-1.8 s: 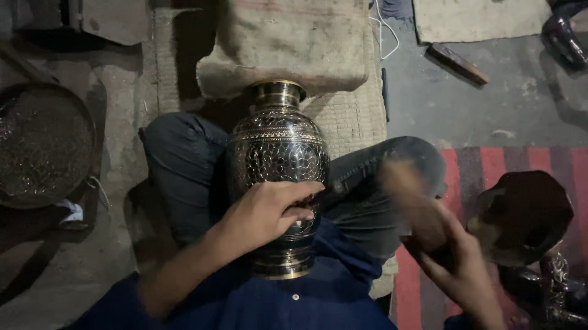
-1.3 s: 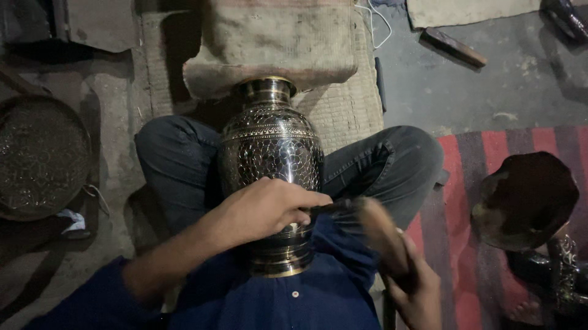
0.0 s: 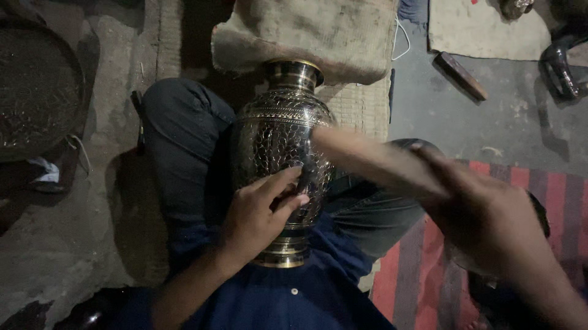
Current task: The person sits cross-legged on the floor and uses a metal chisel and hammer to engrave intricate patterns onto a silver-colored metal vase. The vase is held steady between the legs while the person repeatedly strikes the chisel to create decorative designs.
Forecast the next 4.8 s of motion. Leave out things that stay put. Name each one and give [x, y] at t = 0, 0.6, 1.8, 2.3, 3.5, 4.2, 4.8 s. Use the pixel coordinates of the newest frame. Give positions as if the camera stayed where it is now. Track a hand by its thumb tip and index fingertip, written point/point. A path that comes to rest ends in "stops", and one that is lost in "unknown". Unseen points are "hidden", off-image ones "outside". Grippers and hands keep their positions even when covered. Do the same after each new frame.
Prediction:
metal chisel: [304, 180] hidden [339, 203] [354, 228] [268, 210] [340, 213] [346, 240]
flat wooden mallet: [390, 167] [340, 197] [402, 217] [383, 261] [339, 195] [406, 233] [384, 294]
left hand: [305, 198]/[304, 168] [295, 209]/[282, 195] [332, 215]/[350, 189] [330, 223]/[360, 212] [292, 217]/[280, 204] [326, 229]/[348, 208] [320, 240]/[350, 236]
right hand: [424, 206]/[428, 151] [424, 225]/[389, 158] [418, 252]/[430, 216] [369, 286]/[395, 255] [440, 220]/[386, 168] [383, 281]/[405, 246] [349, 294]/[373, 282]

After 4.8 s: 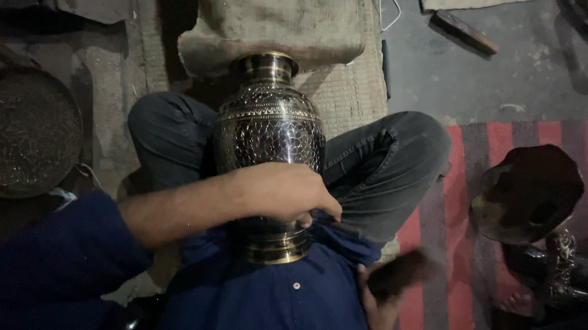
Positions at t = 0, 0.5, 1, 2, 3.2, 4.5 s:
metal chisel: [333, 225] [324, 197] [286, 191] [334, 224] [289, 196] [323, 197]
flat wooden mallet: [399, 273] [398, 249] [399, 181] [382, 258] [358, 205] [401, 210]
left hand: [306, 228]/[337, 219] [307, 211]/[325, 191] [295, 207]/[290, 185] [315, 232]/[342, 217] [299, 209]/[294, 188] [320, 214]/[327, 186]
right hand: [362, 277]/[386, 262] [385, 271]/[411, 236] [400, 222]/[420, 167] [373, 284]/[399, 251] [396, 233]/[384, 192] [422, 239]/[438, 200]

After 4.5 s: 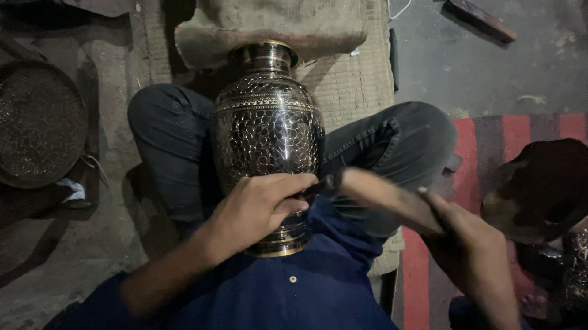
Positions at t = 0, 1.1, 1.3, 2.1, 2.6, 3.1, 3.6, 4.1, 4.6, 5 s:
metal chisel: [314, 189] [249, 134] [158, 88] [195, 114] [273, 206] [270, 203] [262, 187] [228, 191] [227, 198] [253, 184]
flat wooden mallet: [400, 204] [395, 190] [360, 147] [370, 168] [358, 211] [373, 224] [374, 187] [308, 148] [281, 161] [343, 151]
engraved metal vase: [268, 147] [268, 147] [266, 150] [256, 146] stops
left hand: [311, 206]/[318, 177] [266, 153]/[275, 123] [187, 95]/[166, 72] [218, 140]/[213, 111] [259, 221]/[286, 199] [256, 219]/[283, 195] [255, 205]/[264, 176] [248, 197]/[229, 183] [250, 200]/[237, 180] [260, 198]/[252, 172]
right hand: [421, 234]/[438, 194] [350, 236]/[383, 205] [330, 183]/[352, 141] [346, 203]/[374, 165] [369, 248]/[381, 205] [421, 225]/[393, 210] [372, 219]/[369, 163] [378, 166]/[313, 129] [376, 178]/[299, 117] [418, 195]/[375, 121]

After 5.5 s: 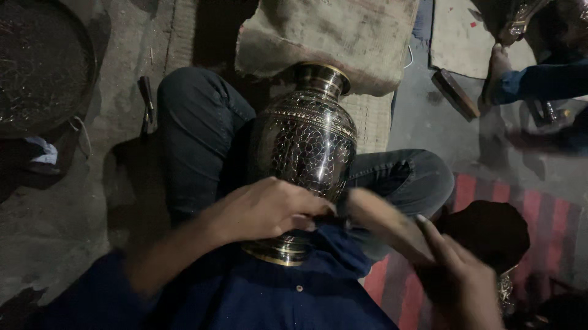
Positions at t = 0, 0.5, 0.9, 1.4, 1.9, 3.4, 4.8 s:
metal chisel: [323, 218] [329, 213] [322, 201] [281, 191] [269, 220] [341, 222] [323, 193]
flat wooden mallet: [395, 229] [394, 238] [405, 217] [391, 186] [350, 199] [451, 270] [412, 201]
left hand: [312, 229]/[332, 209] [320, 229]/[344, 212] [318, 222]/[326, 202] [300, 206]/[290, 181] [298, 217]/[288, 198] [321, 232]/[353, 217] [318, 210]/[327, 180]
right hand: [414, 261]/[424, 222] [397, 262]/[415, 243] [412, 250]/[424, 214] [438, 237]/[419, 177] [437, 236]/[395, 165] [392, 278]/[423, 259] [437, 243]/[440, 186]

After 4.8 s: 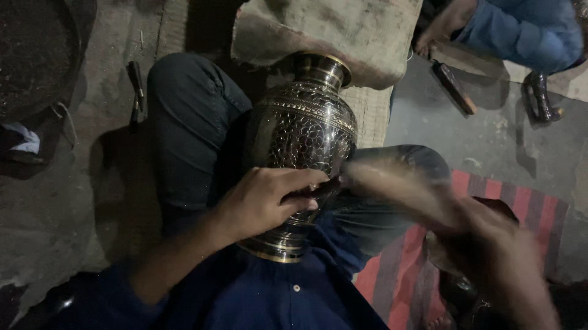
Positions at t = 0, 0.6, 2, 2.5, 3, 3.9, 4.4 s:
metal chisel: [322, 188] [281, 198] [348, 193] [317, 183] [302, 181] [310, 183] [315, 184]
flat wooden mallet: [412, 197] [375, 183] [463, 221] [438, 189] [414, 169] [353, 195] [425, 174]
left hand: [317, 206]/[327, 175] [299, 208]/[287, 190] [329, 209]/[357, 187] [319, 201]/[328, 170] [310, 201]/[303, 171] [304, 205]/[294, 193] [321, 202]/[317, 173]
right hand: [435, 240]/[441, 183] [443, 220]/[416, 151] [405, 240]/[438, 210] [467, 206]/[456, 183] [441, 225]/[432, 152] [435, 233]/[413, 153] [444, 228]/[443, 156]

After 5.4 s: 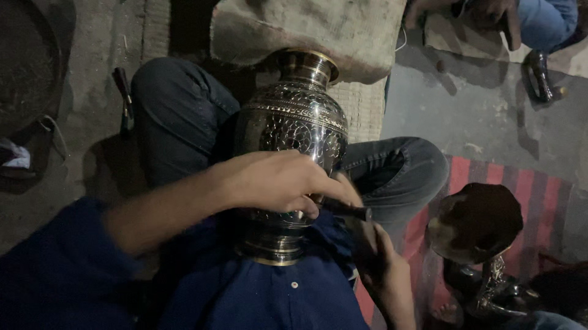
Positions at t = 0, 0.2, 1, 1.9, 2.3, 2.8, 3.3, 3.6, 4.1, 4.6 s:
metal chisel: [342, 210] [344, 212] [344, 215] [331, 186] [308, 173] [325, 182] [336, 198] [332, 215] [327, 177] [322, 176]
flat wooden mallet: [360, 220] [434, 264] [376, 256] [451, 213] [454, 162] [380, 194] [430, 250] [404, 262] [371, 218] [470, 198]
left hand: [315, 219]/[350, 202] [316, 217]/[350, 204] [314, 222]/[357, 217] [314, 200]/[337, 178] [305, 191]/[308, 163] [306, 202]/[329, 174] [308, 209]/[338, 192] [307, 219]/[339, 209] [307, 200]/[333, 174] [306, 196]/[329, 170]
right hand: [361, 258]/[378, 227] [370, 262]/[404, 246] [357, 270]/[381, 248] [416, 244]/[426, 216] [439, 222]/[443, 169] [401, 226]/[408, 190] [434, 243]/[430, 224] [407, 256]/[420, 233] [381, 242]/[393, 211] [413, 225]/[428, 196]

